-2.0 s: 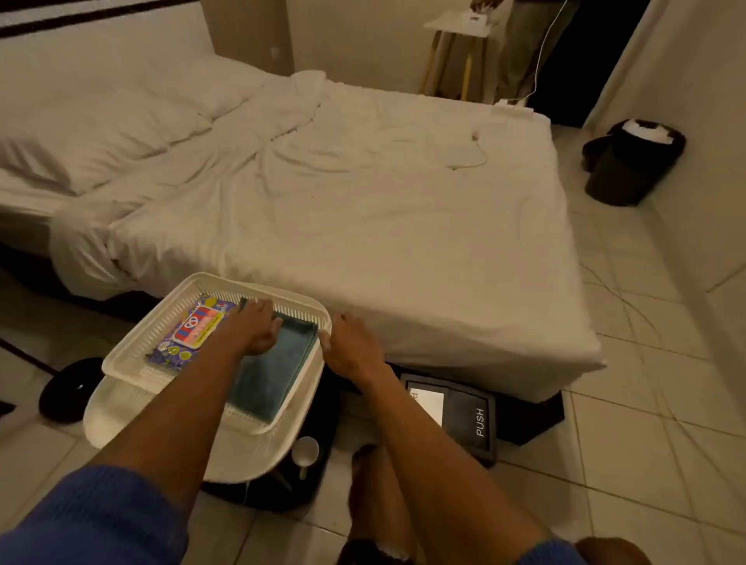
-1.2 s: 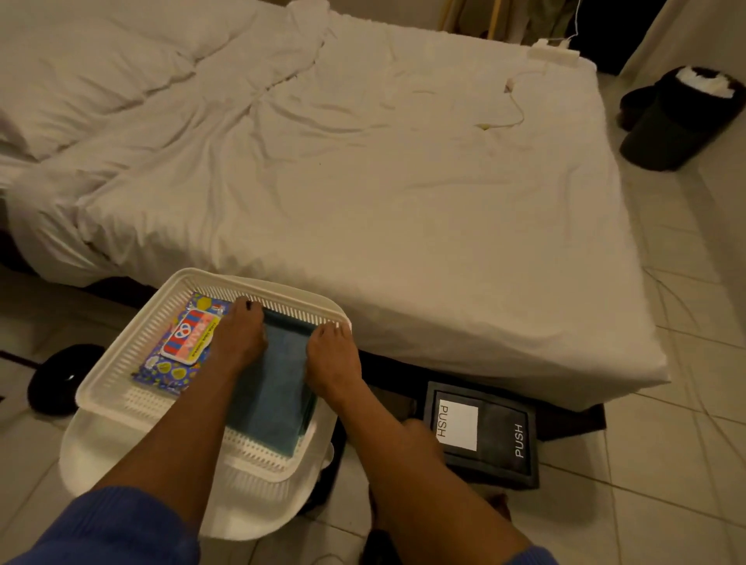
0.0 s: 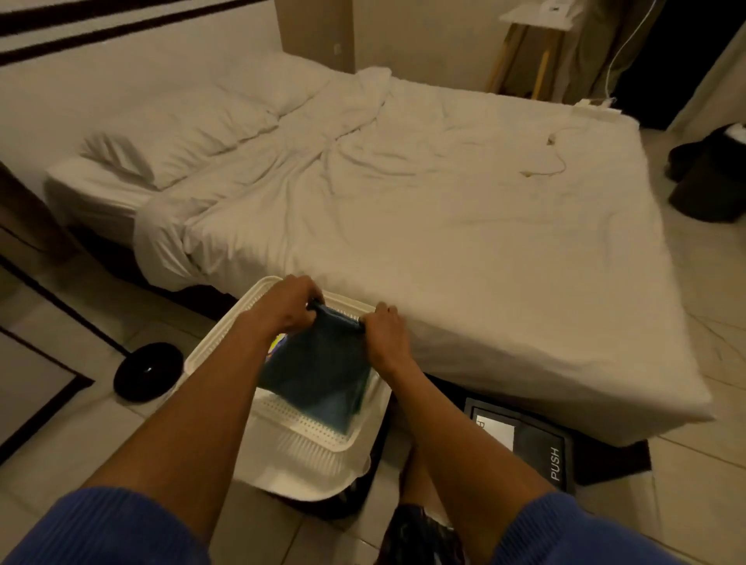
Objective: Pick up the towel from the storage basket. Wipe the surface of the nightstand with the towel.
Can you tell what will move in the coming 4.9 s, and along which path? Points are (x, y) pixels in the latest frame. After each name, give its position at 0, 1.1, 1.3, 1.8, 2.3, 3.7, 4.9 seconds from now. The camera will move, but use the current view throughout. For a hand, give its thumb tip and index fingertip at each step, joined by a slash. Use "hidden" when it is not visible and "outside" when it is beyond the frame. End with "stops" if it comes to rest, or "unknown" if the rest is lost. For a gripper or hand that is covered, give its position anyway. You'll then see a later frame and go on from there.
folded blue towel: (321, 367) (584, 489) (563, 513) (540, 470) (532, 460) (546, 472) (546, 462)
left hand: (309, 312)/(321, 305) (525, 432)/(532, 420) (515, 454)/(521, 441) (504, 415)/(512, 410) (487, 426)/(478, 402) (502, 431)/(493, 399) (502, 430)/(494, 399)
right hand: (368, 331)/(365, 325) (641, 445)/(616, 429) (620, 479)/(598, 472) (580, 441)/(573, 437) (512, 437)/(518, 415) (526, 454)/(543, 430) (528, 453)/(536, 425)

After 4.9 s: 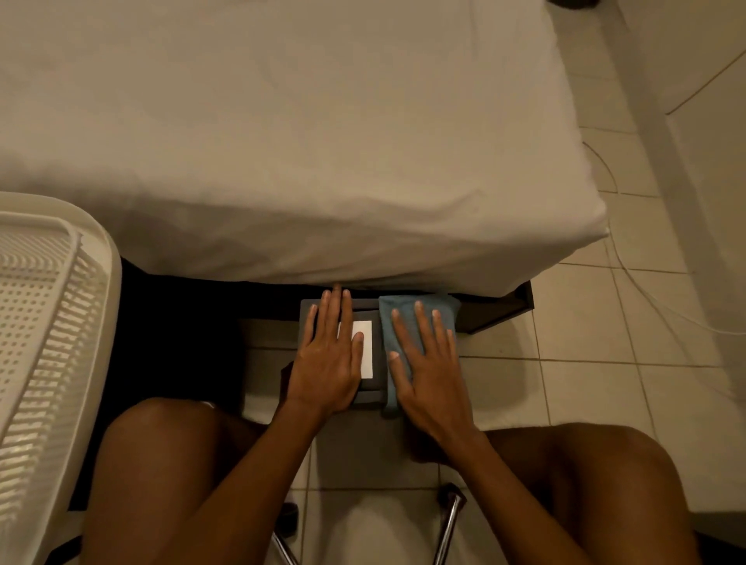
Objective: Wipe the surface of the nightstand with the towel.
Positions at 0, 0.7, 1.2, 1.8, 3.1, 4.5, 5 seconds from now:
folded blue towel: (420, 353) (421, 369) (421, 346) (416, 356) (417, 362) (423, 344) (433, 371)
right hand: (395, 352)/(402, 311) (387, 369)/(392, 326) (385, 328)/(397, 287) (380, 348)/(393, 306) (378, 357)/(388, 316) (396, 327)/(417, 291) (415, 361)/(444, 329)

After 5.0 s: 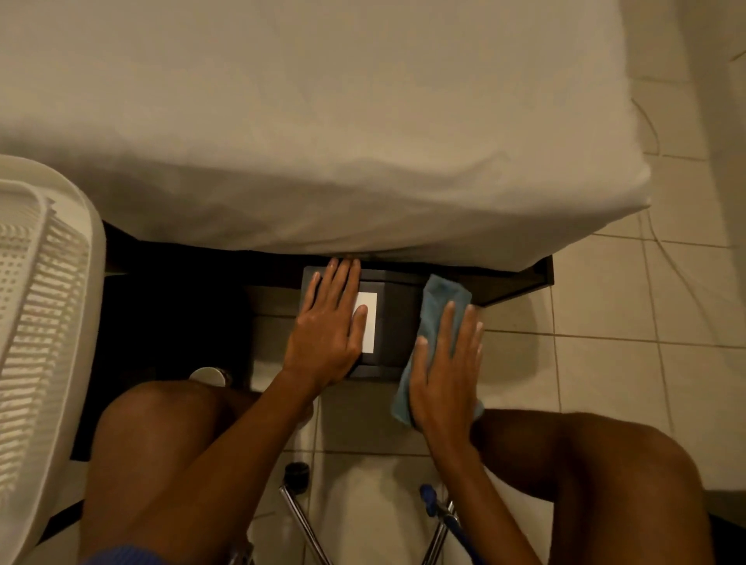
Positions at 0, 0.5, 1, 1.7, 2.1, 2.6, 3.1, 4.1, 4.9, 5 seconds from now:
folded blue towel: (441, 350) (442, 325) (436, 339) (425, 321) (425, 317) (424, 335) (431, 318) (430, 318) (432, 340) (431, 332)
right hand: (422, 339)/(455, 306) (426, 306)/(454, 272) (415, 331)/(441, 294) (394, 315)/(405, 274) (394, 302)/(406, 261) (386, 331)/(404, 291) (406, 304)/(429, 267) (398, 296)/(411, 255) (393, 325)/(413, 285) (395, 313)/(413, 274)

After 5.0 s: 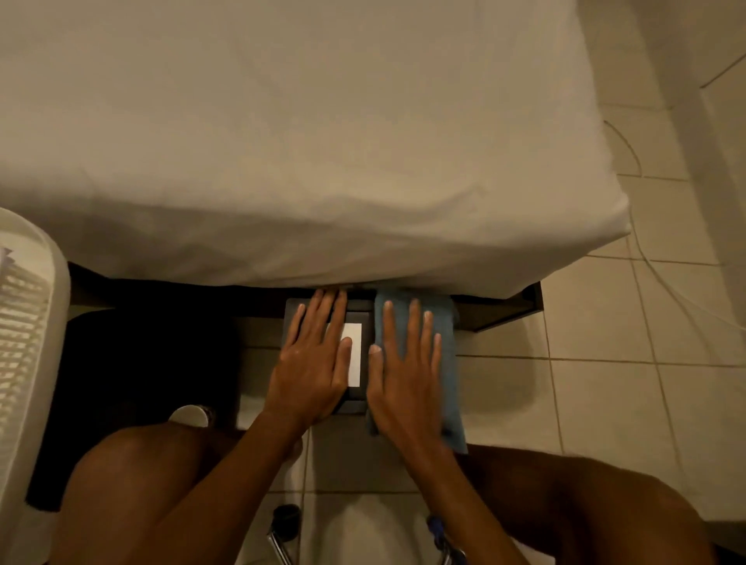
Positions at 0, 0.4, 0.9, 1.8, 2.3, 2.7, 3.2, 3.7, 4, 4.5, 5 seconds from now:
folded blue towel: (416, 367) (417, 361) (417, 371) (417, 377) (423, 413) (419, 397) (418, 400) (420, 390) (416, 395) (416, 389) (416, 406)
dark gray push-lid bin with white label: (365, 355) (365, 355) (365, 355) (365, 355) (370, 396) stops
left hand: (346, 338)/(338, 294) (346, 337)/(338, 293) (349, 339)/(341, 294) (354, 344)/(346, 299) (355, 379)/(346, 331) (351, 377)/(344, 330) (350, 375)/(344, 329) (349, 375)/(343, 328) (347, 375)/(341, 329) stops
right hand: (379, 348)/(396, 307) (388, 339)/(405, 298) (382, 354)/(401, 312) (377, 359)/(402, 314) (380, 395)/(406, 350) (384, 362)/(403, 321) (385, 367)/(401, 325) (389, 351)/(404, 309) (377, 368)/(392, 324) (378, 355)/(396, 312) (370, 391)/(388, 346)

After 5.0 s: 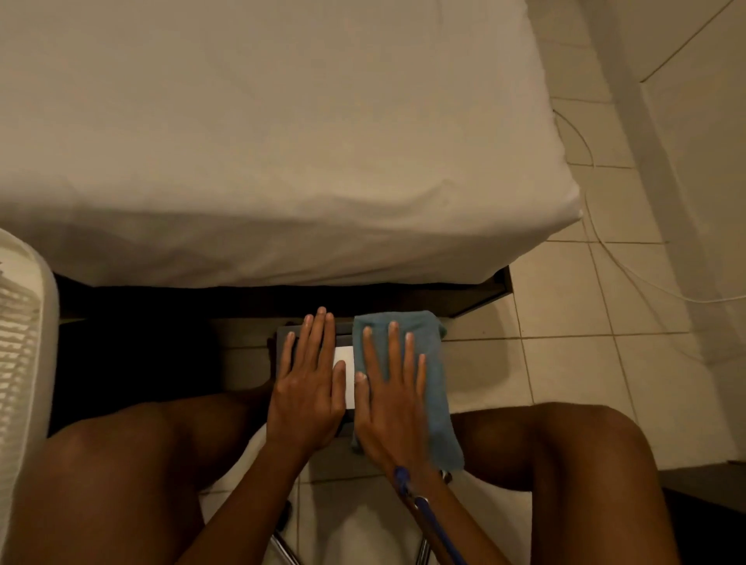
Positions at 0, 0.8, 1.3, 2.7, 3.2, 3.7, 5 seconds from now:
folded blue towel: (404, 387) (406, 359) (410, 388) (426, 367) (411, 377) (406, 373) (398, 378)
right hand: (361, 376)/(375, 334) (372, 333)/(384, 293) (372, 378)/(391, 336) (408, 347)/(430, 309) (378, 372)/(392, 330) (388, 353)/(396, 314) (361, 355)/(366, 312)

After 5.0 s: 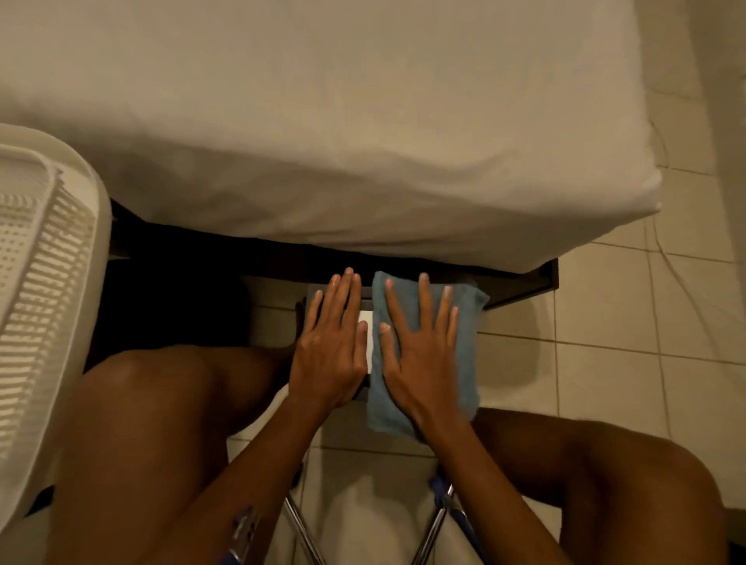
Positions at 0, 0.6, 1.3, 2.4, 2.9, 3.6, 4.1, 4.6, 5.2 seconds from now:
folded blue towel: (424, 353) (422, 351) (420, 360) (433, 344) (425, 366) (434, 345) (429, 363) (438, 331) (434, 335)
right hand: (389, 324)/(401, 281) (379, 324)/(386, 282) (371, 363)/(383, 318) (402, 304)/(420, 265) (386, 350)/(410, 307) (410, 319)/(437, 281) (402, 341)/(434, 304) (431, 295)/(462, 261) (425, 301)/(460, 270)

